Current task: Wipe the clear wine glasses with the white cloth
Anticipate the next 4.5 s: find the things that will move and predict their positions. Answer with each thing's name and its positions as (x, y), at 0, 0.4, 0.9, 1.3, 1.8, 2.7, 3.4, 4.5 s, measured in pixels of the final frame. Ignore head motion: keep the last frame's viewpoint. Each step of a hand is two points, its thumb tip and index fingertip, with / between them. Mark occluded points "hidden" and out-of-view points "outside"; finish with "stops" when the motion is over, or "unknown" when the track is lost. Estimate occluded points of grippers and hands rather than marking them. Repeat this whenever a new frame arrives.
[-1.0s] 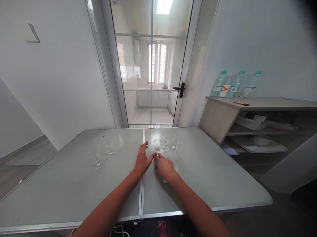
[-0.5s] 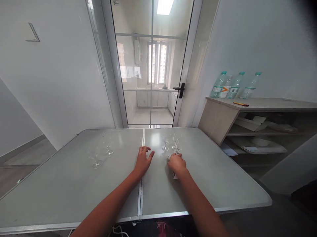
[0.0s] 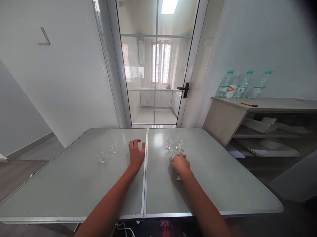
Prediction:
white cloth: (176, 169) (177, 168) (172, 168) (170, 167) (161, 166) (162, 152) (161, 158) (164, 161)
clear wine glass: (113, 145) (113, 145) (113, 144) (113, 143) (132, 143) (153, 155) (153, 161) (155, 166)
left hand: (144, 143)/(142, 141) (127, 140)/(122, 131) (124, 142)/(116, 136) (122, 141)/(121, 138) (134, 136)/(130, 135) (158, 156)/(159, 145) (160, 155)/(161, 155) (160, 154)/(160, 161)
right hand: (177, 164)/(178, 159) (178, 161)/(178, 158) (171, 165)/(170, 164) (169, 164)/(168, 163) (161, 159)/(159, 154) (165, 148)/(165, 146) (162, 155)/(158, 153) (166, 156)/(163, 156)

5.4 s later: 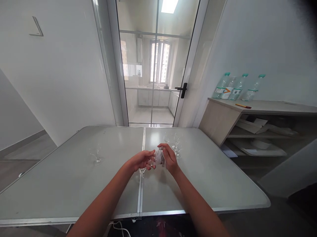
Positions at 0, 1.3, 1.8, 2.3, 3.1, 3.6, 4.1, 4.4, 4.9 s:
white cloth: (160, 157) (172, 146) (164, 157) (162, 159) (159, 152) (165, 159) (164, 158) (154, 161) (152, 170)
clear wine glass: (151, 162) (156, 150) (158, 156) (156, 150) (157, 157) (158, 155) (156, 149) (152, 145) (149, 149)
left hand: (156, 151)/(156, 159) (157, 151)/(158, 150) (158, 160)/(160, 154) (158, 153)/(153, 156) (153, 160)/(157, 149) (157, 161)/(158, 156) (157, 152)/(156, 156) (153, 149)/(152, 156) (151, 147)/(147, 142)
right hand: (164, 148)/(158, 147) (179, 144)/(176, 139) (164, 147)/(160, 149) (164, 146)/(160, 149) (159, 151)/(157, 149) (163, 146)/(162, 149) (161, 147)/(154, 149) (154, 151)/(152, 153) (149, 160)/(148, 160)

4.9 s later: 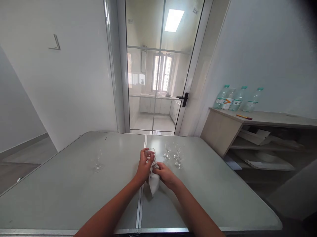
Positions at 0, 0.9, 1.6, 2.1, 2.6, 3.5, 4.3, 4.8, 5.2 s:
white cloth: (154, 180) (152, 178) (152, 175) (156, 173) (157, 174) (155, 167) (161, 162) (148, 175) (160, 173)
clear wine glass: (151, 157) (151, 156) (151, 157) (153, 158) (153, 158) (151, 160) (155, 161) (143, 156) (142, 154)
left hand: (153, 155)/(149, 150) (153, 156)/(151, 148) (154, 159)/(150, 149) (151, 155)/(154, 150) (150, 155)/(153, 149) (153, 164)/(148, 150) (158, 168)/(154, 153) (143, 152)/(140, 145) (147, 153)/(139, 146)
right hand: (150, 168)/(149, 168) (152, 167)/(152, 170) (152, 165)/(152, 164) (155, 166)/(153, 168) (156, 165)/(156, 169) (153, 163)/(151, 162) (155, 166)/(157, 160) (147, 175)/(146, 158) (155, 166)/(156, 169)

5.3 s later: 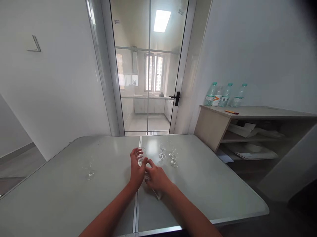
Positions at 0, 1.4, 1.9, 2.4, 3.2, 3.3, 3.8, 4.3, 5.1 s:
white cloth: (154, 187) (163, 186) (164, 187) (157, 194) (150, 188) (151, 187) (149, 176) (151, 163) (149, 166)
clear wine glass: (141, 159) (167, 159) stops
clear wine glass: (89, 170) (89, 170) (89, 170) (89, 170) (126, 151) (134, 155) (138, 168) (141, 171) (141, 168)
left hand: (145, 157)/(138, 149) (144, 157)/(142, 152) (62, 184)/(44, 182) (99, 171)/(77, 168) (131, 154)/(127, 146) (138, 158)/(135, 148) (142, 172)/(142, 160) (143, 175)/(145, 165) (143, 171)/(144, 160)
right hand: (148, 180)/(143, 171) (159, 177)/(160, 164) (162, 174)/(162, 167) (150, 182)/(151, 180) (151, 168)/(145, 176) (152, 167)/(146, 175) (154, 157)/(149, 159) (145, 178)/(139, 163) (153, 159)/(149, 155)

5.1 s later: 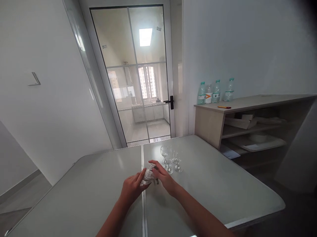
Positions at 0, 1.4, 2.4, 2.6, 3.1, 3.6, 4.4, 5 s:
white cloth: (151, 175) (147, 179) (148, 180) (150, 176) (160, 163) (155, 172) (150, 166) (154, 178)
clear wine glass: (145, 179) (143, 183) (141, 192) (142, 192) (148, 176) (149, 180) (142, 174) (150, 181)
left hand: (147, 181)/(147, 170) (146, 187)/(146, 172) (149, 191)/(148, 186) (149, 186)/(150, 183) (146, 179)/(147, 182) (146, 186)/(148, 187) (143, 173)/(141, 178) (148, 186)/(150, 184)
right hand: (154, 168)/(149, 164) (152, 175)/(145, 171) (147, 185)/(142, 177) (147, 188)/(146, 177) (152, 175)/(154, 169) (148, 178)/(147, 179) (152, 179)/(142, 169) (155, 171)/(151, 176)

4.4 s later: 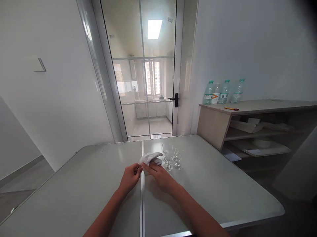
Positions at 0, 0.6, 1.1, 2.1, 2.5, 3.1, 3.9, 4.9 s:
white cloth: (151, 161) (154, 172) (153, 171) (151, 170) (146, 177) (145, 186) (147, 178) (148, 181)
clear wine glass: (143, 168) (150, 176) (148, 176) (146, 170) (143, 166) (142, 166) (143, 169) (145, 172)
left hand: (143, 167)/(141, 172) (147, 180)/(150, 178) (150, 173)/(150, 179) (150, 173)/(144, 178) (144, 168)/(143, 159) (138, 170)/(140, 157) (141, 173)/(137, 157) (145, 177)/(144, 161)
right hand: (152, 174)/(143, 163) (155, 166)/(151, 170) unknown

